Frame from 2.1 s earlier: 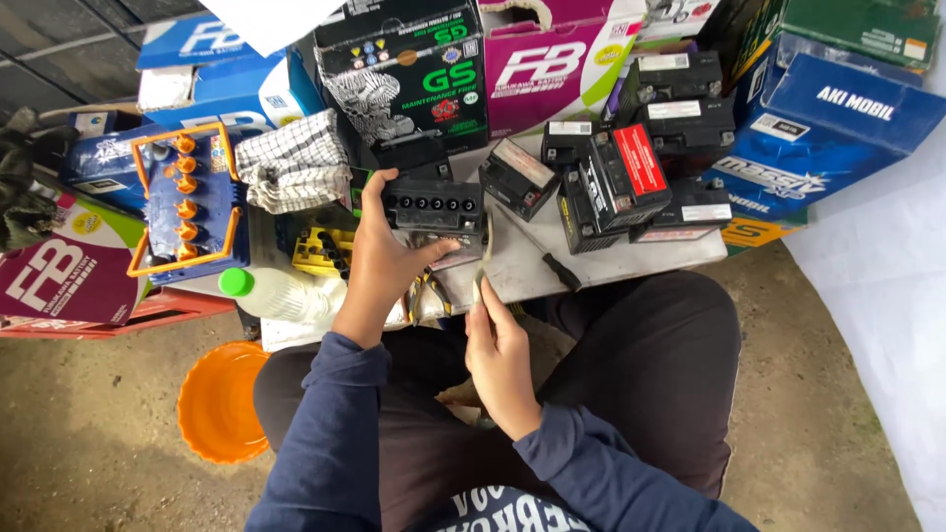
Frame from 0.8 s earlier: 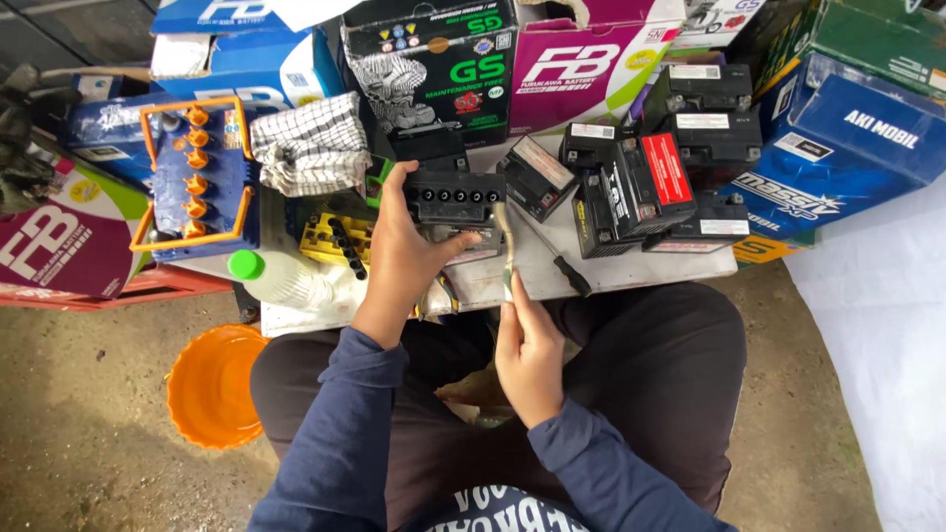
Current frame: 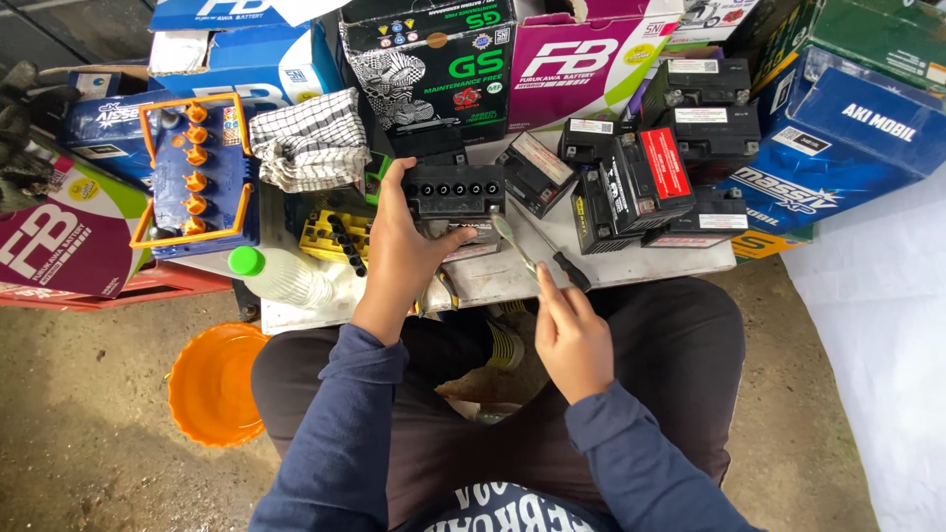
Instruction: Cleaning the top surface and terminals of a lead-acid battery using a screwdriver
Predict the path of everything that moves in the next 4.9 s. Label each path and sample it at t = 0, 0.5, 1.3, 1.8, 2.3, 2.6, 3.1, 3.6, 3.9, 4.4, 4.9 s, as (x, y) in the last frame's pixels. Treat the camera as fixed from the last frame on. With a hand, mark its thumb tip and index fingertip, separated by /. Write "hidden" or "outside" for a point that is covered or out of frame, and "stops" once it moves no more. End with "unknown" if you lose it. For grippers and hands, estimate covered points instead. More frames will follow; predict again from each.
pale green toothbrush: (528, 262) (507, 243) (465, 249) (503, 243) (513, 245) (480, 272) (483, 255) (484, 266) (483, 279) (477, 283) (488, 265)
left hand: (474, 229)/(409, 153) (454, 235)/(406, 163) (462, 246)/(409, 181) (464, 247)/(403, 173) (454, 249)/(408, 199) (478, 247)/(417, 216) (437, 216)/(435, 187) stops
right hand: (544, 298)/(539, 270) (514, 282)/(514, 253) (488, 298)/(477, 271) (513, 288)/(508, 257) (505, 291)/(513, 265) (470, 316)/(481, 289) (469, 300)/(476, 275) (475, 307)/(485, 278) (488, 317)/(491, 285) (482, 325)/(485, 291) (530, 304)/(504, 273)

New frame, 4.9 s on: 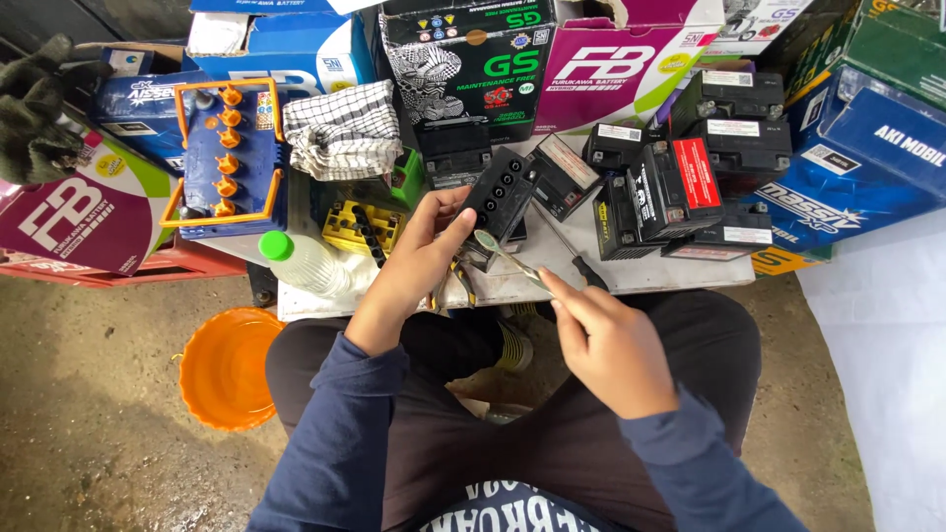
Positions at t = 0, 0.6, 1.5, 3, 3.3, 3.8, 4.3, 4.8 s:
pale green toothbrush: (520, 265) (523, 273) (515, 283) (488, 266) (513, 282) (514, 282) (527, 260) (532, 261)
right hand: (560, 306)/(537, 273) (569, 311)/(545, 279) (564, 331)/(541, 289) (531, 301)/(509, 270) (566, 322)/(542, 286) (566, 320)/(543, 285) (567, 301)/(550, 266) (581, 300)/(558, 270)

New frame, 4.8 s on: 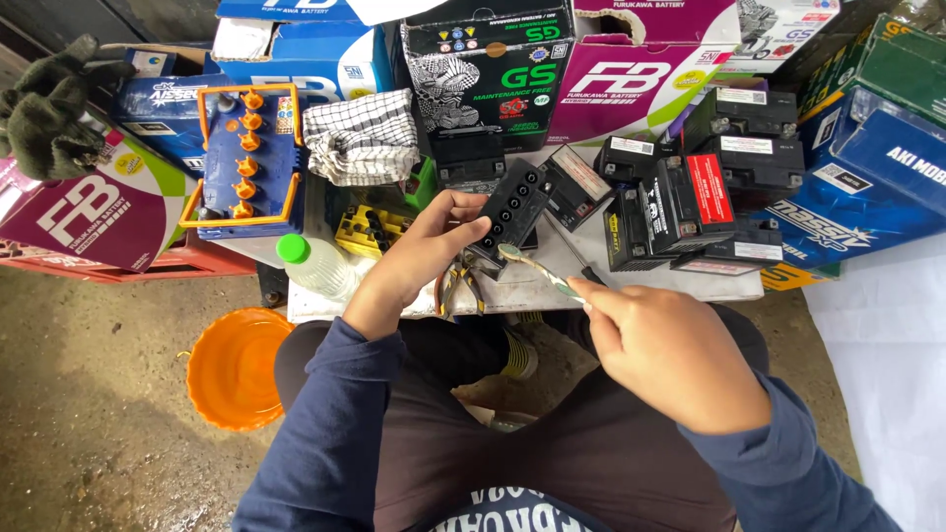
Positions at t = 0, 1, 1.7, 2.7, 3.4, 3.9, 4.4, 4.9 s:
pale green toothbrush: (547, 273) (518, 258) (540, 220) (526, 251) (543, 228) (508, 272) (533, 264) (524, 271)
left hand: (484, 223)/(488, 203) (514, 269)/(437, 204) (518, 266)/(439, 201) (512, 272)/(430, 205) (517, 267)/(435, 201) (518, 267)/(440, 198) (515, 268)/(442, 201) (510, 271)/(454, 205)
right hand: (595, 314)/(572, 282) (555, 295)/(530, 267) (573, 253)/(552, 237) (557, 288)/(537, 278) (572, 270)/(554, 234) (546, 313)/(521, 281) (566, 302)/(545, 270) (557, 313)/(537, 279)

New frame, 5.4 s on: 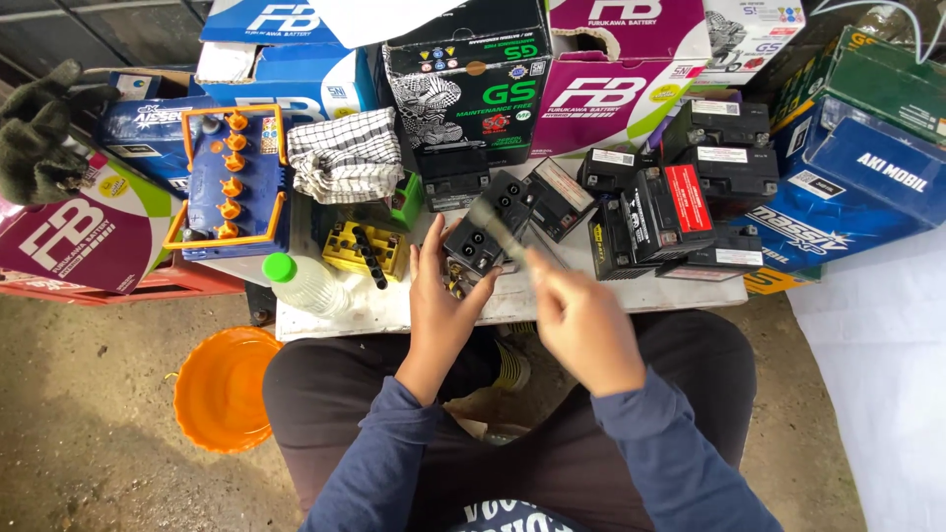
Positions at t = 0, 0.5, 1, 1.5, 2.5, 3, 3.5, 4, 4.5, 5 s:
small black Yuasa battery: (489, 225) (491, 223) (489, 221) (481, 215) (461, 246) (462, 255) stops
pale green toothbrush: (513, 247) (518, 249) (513, 247) (514, 276) (497, 311) (502, 311) (503, 298) (504, 303) (509, 285) (505, 280)
left hand: (499, 276)/(437, 213) (501, 275)/(452, 220) (498, 270)/(449, 219) (492, 261)/(445, 213) (425, 260)/(423, 254) (436, 259)/(436, 271) (435, 260)/(436, 272) (455, 261)/(435, 270) (457, 259)/(434, 270) (455, 262)/(425, 273)
right hand: (542, 284)/(525, 265) (549, 287)/(528, 272) (528, 285)/(523, 253) (508, 316)/(514, 289) (489, 351)/(488, 330) (500, 339)/(496, 325) (499, 330)/(497, 315) (504, 332)/(502, 315) (506, 313)/(503, 291) (506, 320)/(509, 287)

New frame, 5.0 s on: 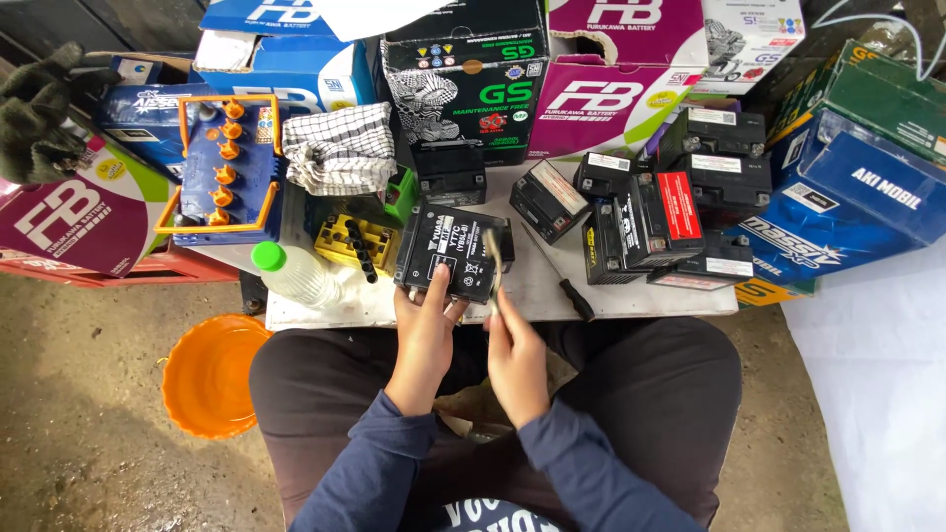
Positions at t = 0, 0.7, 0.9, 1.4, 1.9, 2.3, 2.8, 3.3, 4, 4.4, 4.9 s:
small black Yuasa battery: (448, 253) (448, 250) (449, 248) (453, 249) (452, 248) (451, 247) (462, 240) (464, 241) (473, 243) stops
pale green toothbrush: (497, 278) (518, 253) (518, 255) (497, 276) (493, 292) (485, 292) (494, 286) (516, 278) (521, 297) (494, 307) (487, 308)
left hand: (445, 257)/(417, 267) (442, 255)/(418, 263) (445, 254)/(422, 261) (447, 254)/(423, 264) (443, 256)/(416, 265) (440, 258)/(416, 267) (411, 255)/(435, 263) (419, 265)/(426, 270) (440, 261)/(441, 274) (441, 261)/(447, 271) (435, 273)/(449, 269)
right hand: (496, 317)/(500, 285) (538, 292)/(526, 256) (539, 299)/(524, 258) (524, 331)/(507, 284) (523, 339)/(503, 294) (518, 339)/(493, 298) (525, 335)/(503, 292) (538, 328)/(525, 282) (539, 342)/(528, 302) (509, 353)/(498, 310) (509, 353)/(494, 310)

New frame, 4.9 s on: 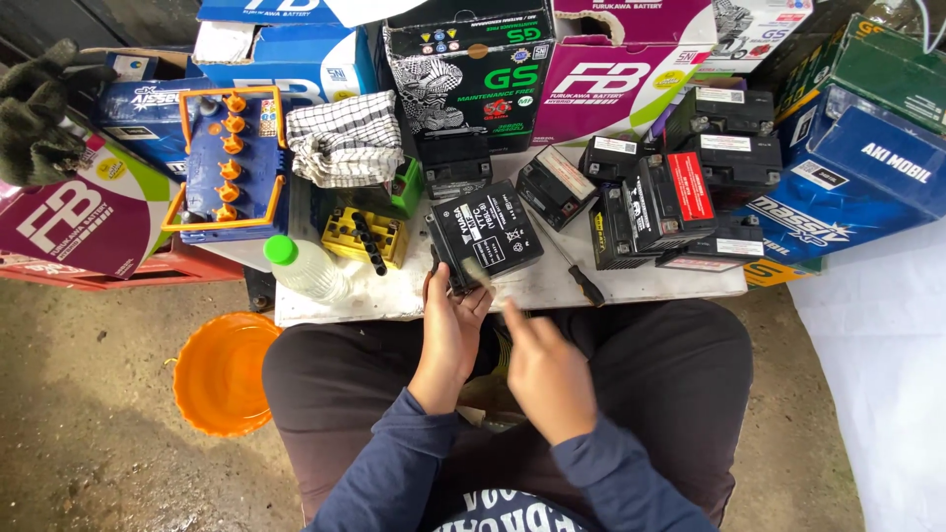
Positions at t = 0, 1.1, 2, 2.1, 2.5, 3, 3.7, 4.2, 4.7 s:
pale green toothbrush: (498, 299) (541, 261) (532, 246) (495, 271) (508, 254) (500, 256) (533, 239) (530, 238) (539, 227)
right hand: (521, 343)/(505, 300) (559, 311)/(549, 265) (549, 305)/(539, 251) (515, 326)/(500, 271) (525, 312)/(515, 254) (517, 313)/(507, 255) (552, 293)/(543, 241) (547, 290)/(537, 241) (558, 278)/(548, 229)

